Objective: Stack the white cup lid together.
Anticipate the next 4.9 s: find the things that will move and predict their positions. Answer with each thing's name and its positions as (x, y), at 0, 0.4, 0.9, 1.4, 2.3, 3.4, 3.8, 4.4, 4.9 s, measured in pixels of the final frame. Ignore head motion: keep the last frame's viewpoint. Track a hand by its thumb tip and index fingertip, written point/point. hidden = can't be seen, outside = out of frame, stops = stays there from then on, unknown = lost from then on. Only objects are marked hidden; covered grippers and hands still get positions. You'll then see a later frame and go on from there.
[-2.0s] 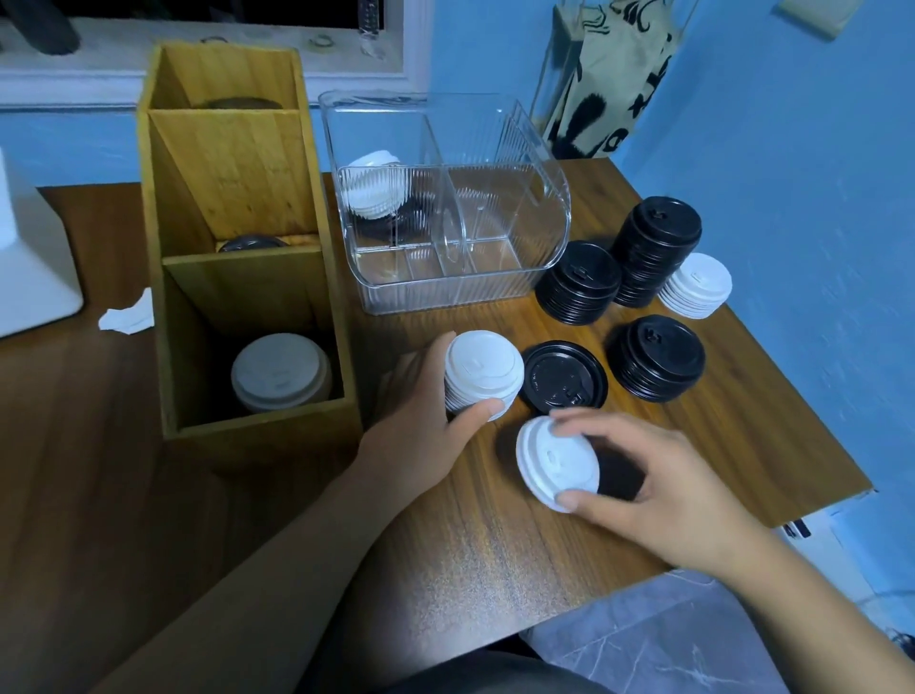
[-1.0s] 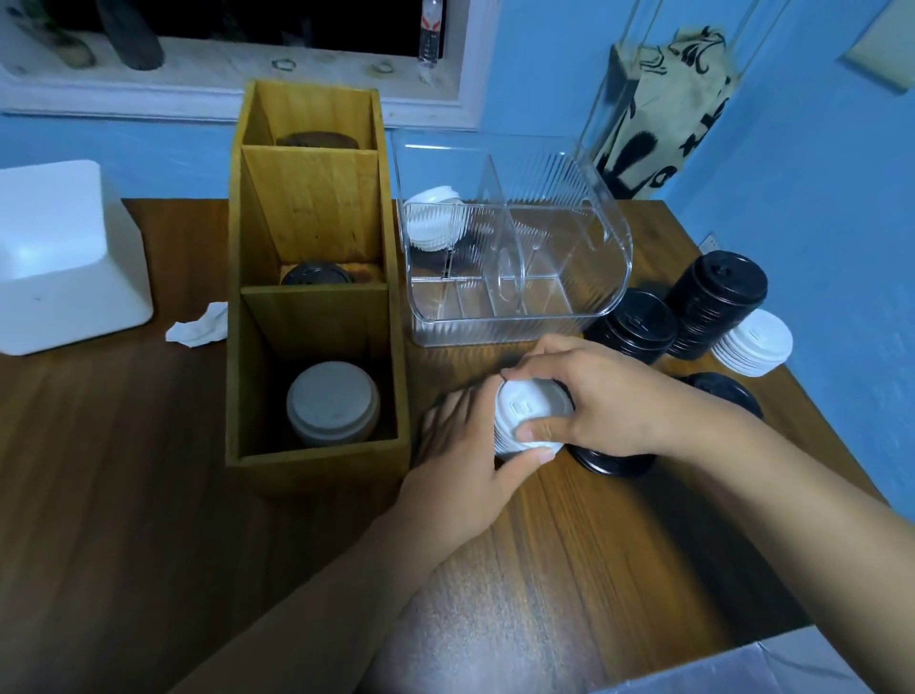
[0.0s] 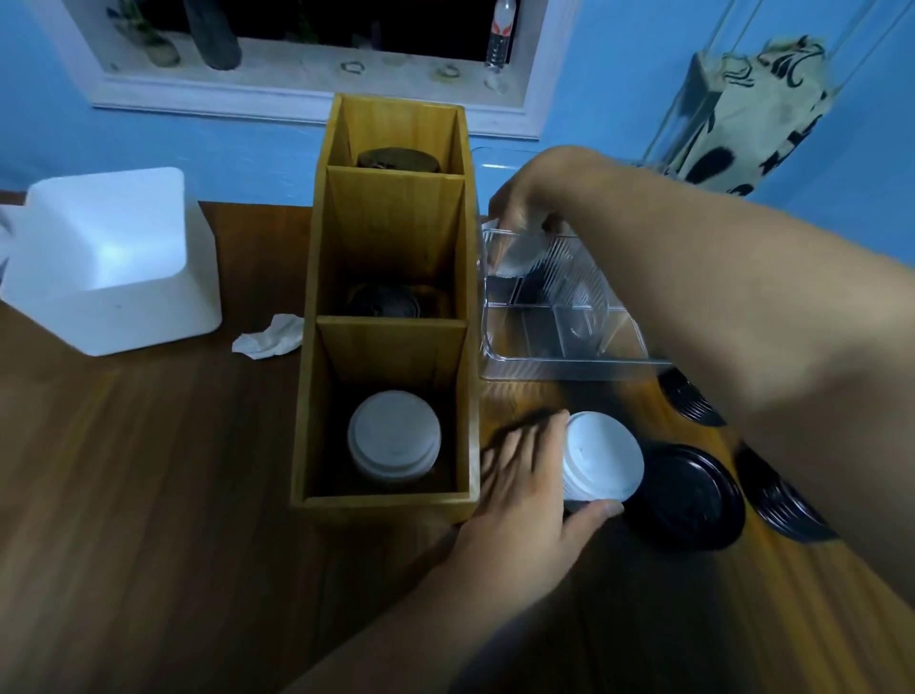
small bunch of white lids: (518, 249) (523, 203) (690, 444) (687, 620) (593, 645) (604, 452) stops
white cup lid: hidden hidden hidden hidden (758, 674) (758, 674) (758, 674) (697, 656) (685, 640)
right hand: (490, 281)/(516, 247) (494, 226)/(515, 208) (703, 510)/(648, 393) outside/(681, 569) outside/(570, 604) (579, 491)/(583, 411) (698, 558)/(692, 472) (704, 581)/(694, 608) (707, 673)/(638, 589)

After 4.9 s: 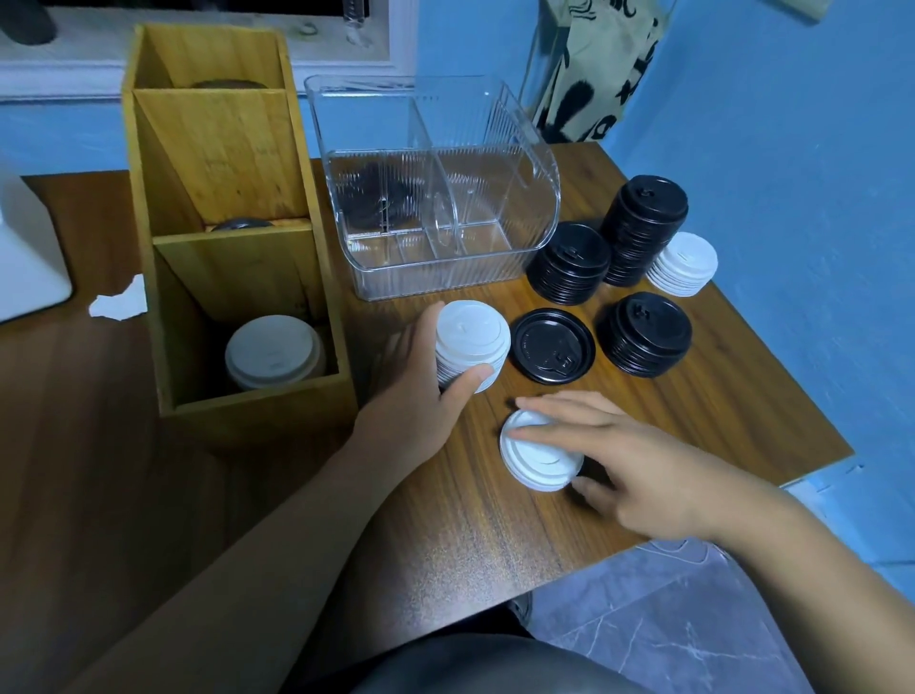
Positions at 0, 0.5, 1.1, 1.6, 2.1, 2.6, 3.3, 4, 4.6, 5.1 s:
white cup lid: (540, 449) (538, 458) (549, 469) (605, 434) (589, 381) (471, 331) (471, 329) (471, 329) hidden hidden
white cup lid with tab: hidden hidden (524, 472) (529, 465) (529, 465) (529, 465) (528, 464) (522, 361) (472, 331) (472, 331)
right hand: (574, 482)/(509, 430) (541, 509)/(509, 412) (539, 526)/(540, 436) (572, 444)/(606, 390) (581, 433)/(579, 334) (452, 351)/(452, 298) (517, 444)/(544, 397) (512, 396)/(515, 326) (456, 352)/(448, 296) (440, 336)/(436, 304)

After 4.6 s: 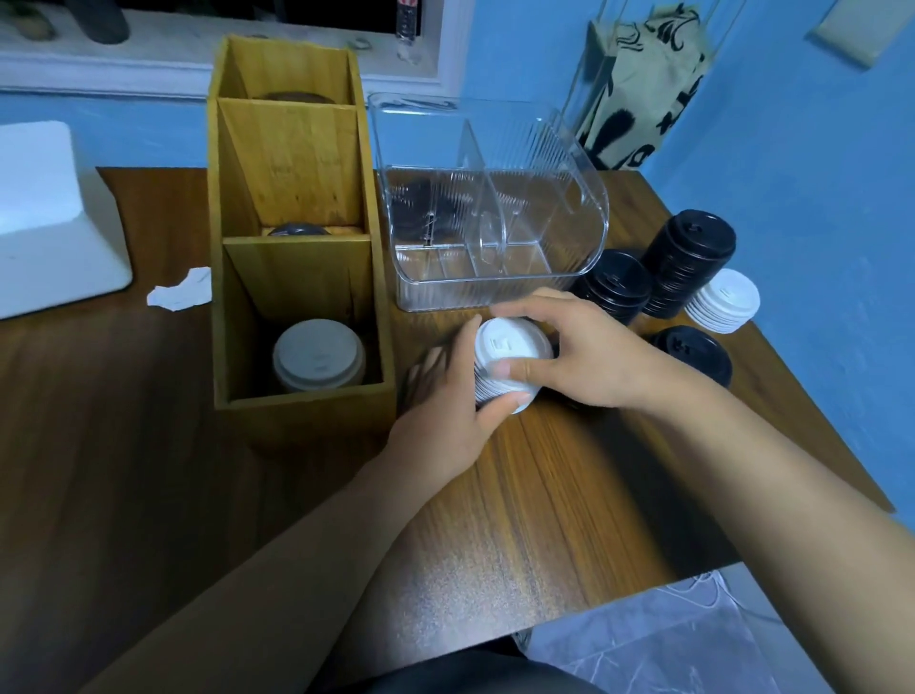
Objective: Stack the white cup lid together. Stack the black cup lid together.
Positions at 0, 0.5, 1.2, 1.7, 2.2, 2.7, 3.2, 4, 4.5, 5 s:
small bunch of black lids: (426, 212) (426, 212) (443, 206) (441, 195) (438, 185) (548, 144) (663, 471) (778, 461) (771, 459) (729, 357)
right hand: (496, 371)/(491, 314) (483, 353)/(478, 321) (406, 204)/(427, 199) unknown

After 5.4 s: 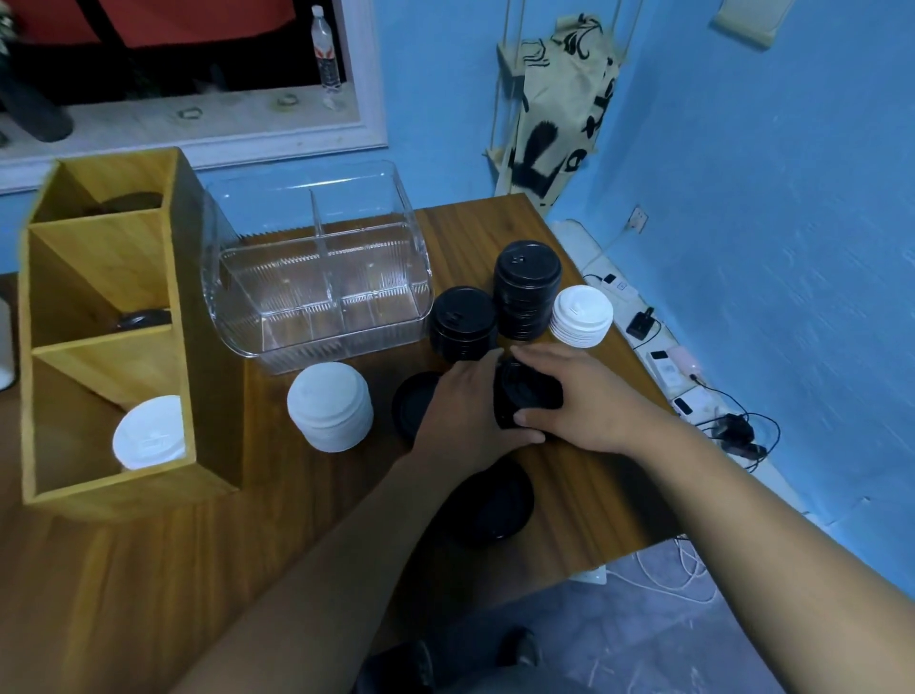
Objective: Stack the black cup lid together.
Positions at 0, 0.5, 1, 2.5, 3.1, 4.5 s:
black cup lid: (489, 501) (489, 498) (598, 470) (520, 385) (532, 387) hidden
black cup lid: (422, 405) (422, 405) (422, 405) (422, 405) (413, 408) (550, 389)
left hand: (544, 437)/(503, 351) (541, 432)/(509, 367) (543, 434)/(510, 363) (526, 431)/(492, 333) (447, 448)/(464, 385) (538, 442)/(498, 342)
right hand: (515, 414)/(514, 344) (519, 535)/(497, 507) (634, 469)/(626, 457) (498, 405)/(508, 351) (553, 477)/(555, 451) (533, 402)/(547, 353)

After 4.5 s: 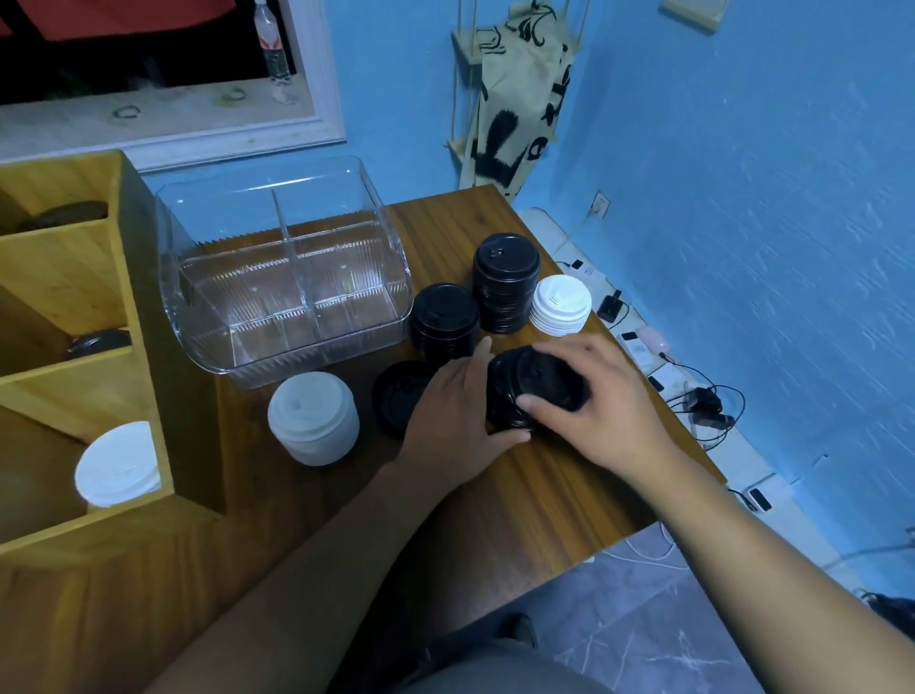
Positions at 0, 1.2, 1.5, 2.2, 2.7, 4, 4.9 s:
black cup lid: (406, 398) (447, 415) (470, 464) (483, 484) (503, 484) (525, 382) (548, 405)
medium stack of black lids: (529, 398) (529, 398) (529, 398) (529, 398) (529, 398) (518, 394) (547, 416)
left hand: (530, 435)/(483, 337) (445, 416)/(458, 404) (436, 444)/(441, 464) (417, 456)/(420, 427) (444, 438)/(444, 404) (458, 398)/(414, 352) (485, 344)/(413, 323)
right hand: (524, 397)/(534, 346) (512, 476)/(523, 423) (484, 510)/(486, 426) (492, 523)/(477, 431) (480, 519)/(498, 444) (505, 392)/(504, 346) (520, 458)/(526, 374)

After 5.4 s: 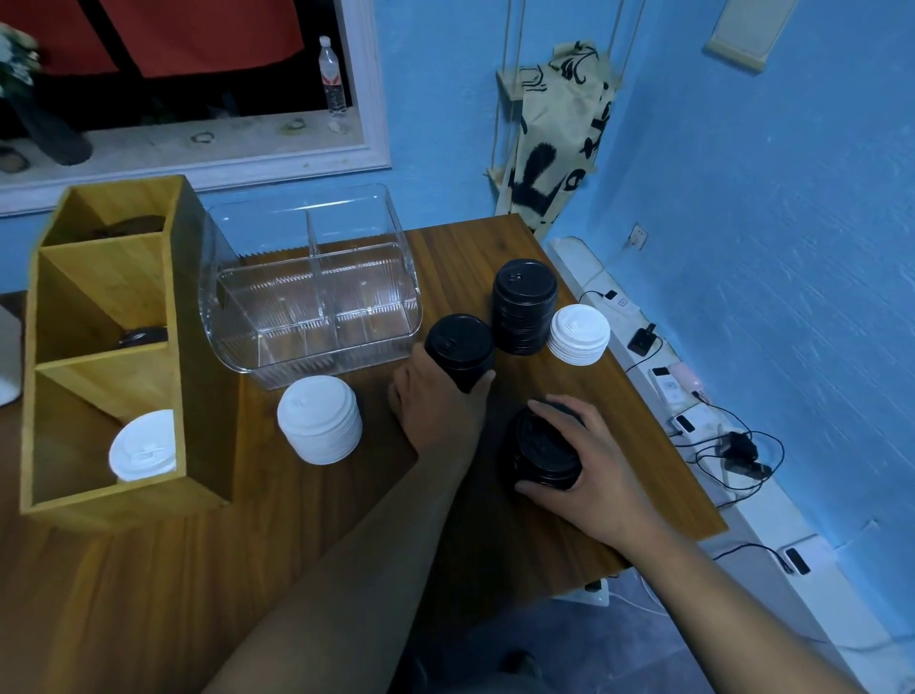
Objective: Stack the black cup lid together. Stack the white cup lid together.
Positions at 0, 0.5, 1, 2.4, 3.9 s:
tall stack of white lids: (320, 419) (320, 419) (320, 419) (357, 512) (427, 491)
white cup lid with tab: (316, 406) (316, 406) (316, 406) (353, 503) (425, 479)
black cup lid: (549, 438) (529, 407) (433, 386) (324, 387) (321, 385)
medium stack of black lids: (543, 448) (518, 415) (434, 402) (328, 400) (329, 400)
short stack of black lids: (460, 352) (434, 426) (434, 443) (333, 440) (348, 437)
left hand: (491, 372)/(429, 348) (460, 458)/(407, 406) (464, 455)/(409, 400) (389, 556)/(353, 487) (455, 535)/(423, 468)
right hand: (519, 486)/(532, 404) (492, 448)/(523, 370) (425, 440)/(412, 364) (309, 406)/(325, 343) (524, 360)/(552, 290)

